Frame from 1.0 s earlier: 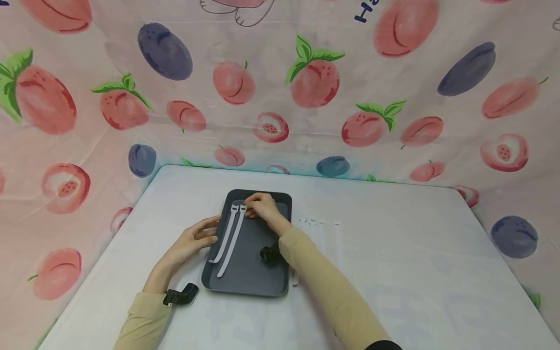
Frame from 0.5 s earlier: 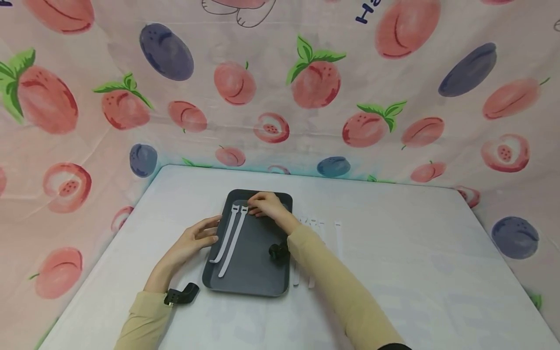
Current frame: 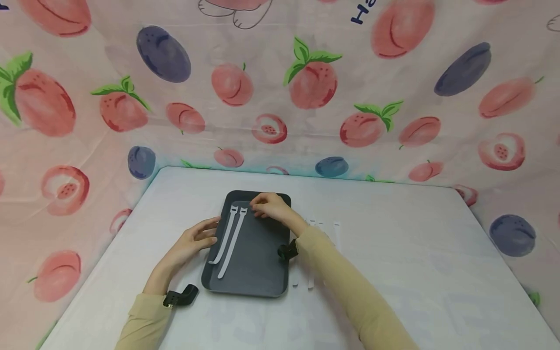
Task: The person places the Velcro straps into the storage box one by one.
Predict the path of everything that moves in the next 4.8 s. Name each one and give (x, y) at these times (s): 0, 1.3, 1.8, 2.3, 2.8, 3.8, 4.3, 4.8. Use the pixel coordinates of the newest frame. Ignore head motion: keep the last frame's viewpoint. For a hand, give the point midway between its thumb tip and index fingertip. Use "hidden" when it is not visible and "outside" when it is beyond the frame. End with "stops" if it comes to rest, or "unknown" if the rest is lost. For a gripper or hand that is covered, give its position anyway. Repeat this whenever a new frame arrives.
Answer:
right hand: (253, 206) (286, 209) (305, 211) (323, 217) (336, 221) stops

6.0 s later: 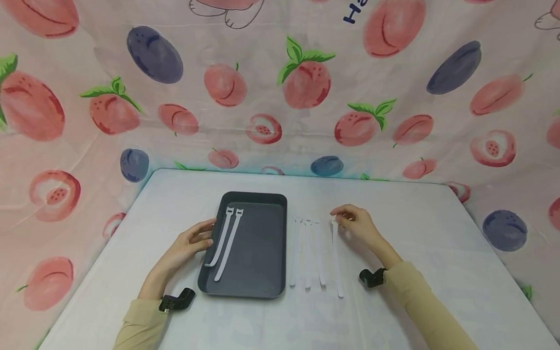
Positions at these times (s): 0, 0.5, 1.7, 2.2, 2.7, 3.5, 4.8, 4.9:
white Velcro strap: (337, 256) (337, 254) (339, 252) (341, 250) (341, 237) (324, 233) (260, 235) (257, 234)
right hand: (335, 215) (336, 214) (338, 209) (339, 206) (345, 194) (328, 188) (270, 187) (269, 185)

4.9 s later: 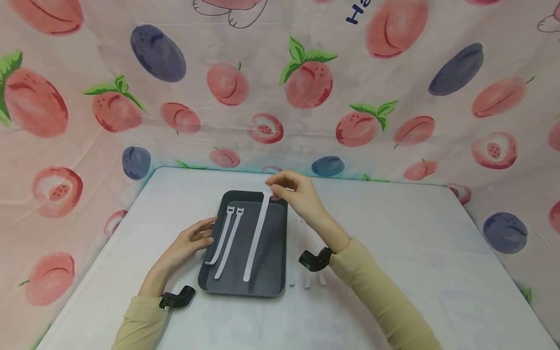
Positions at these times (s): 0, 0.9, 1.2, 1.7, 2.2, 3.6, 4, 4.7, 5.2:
white Velcro strap: (258, 232) (242, 235) (243, 238) (242, 240) (241, 243) stops
right hand: (270, 185) (259, 191) (257, 196) (255, 200) (251, 202) (251, 208) (251, 207) (253, 209) (256, 210)

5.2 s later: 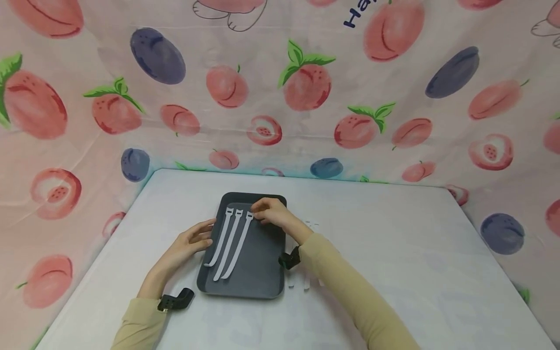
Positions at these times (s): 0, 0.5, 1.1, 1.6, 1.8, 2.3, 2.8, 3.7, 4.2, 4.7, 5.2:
right hand: (254, 212) (258, 211) (264, 212) (278, 215) (283, 216) (302, 215) (315, 215) (323, 216) (322, 218) stops

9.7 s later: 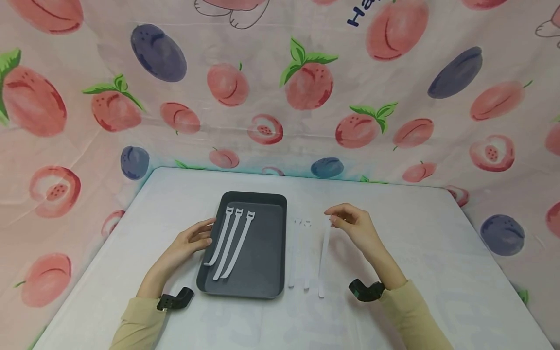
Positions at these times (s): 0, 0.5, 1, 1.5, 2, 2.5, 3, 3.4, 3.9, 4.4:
white Velcro strap: (325, 255) (325, 251) (318, 248) (304, 245) (287, 241) (271, 240) (258, 240) (254, 242) stops
right hand: (330, 215) (332, 206) (326, 202) (313, 198) (296, 193) (282, 192) (273, 194) (267, 198) (264, 202) (262, 203)

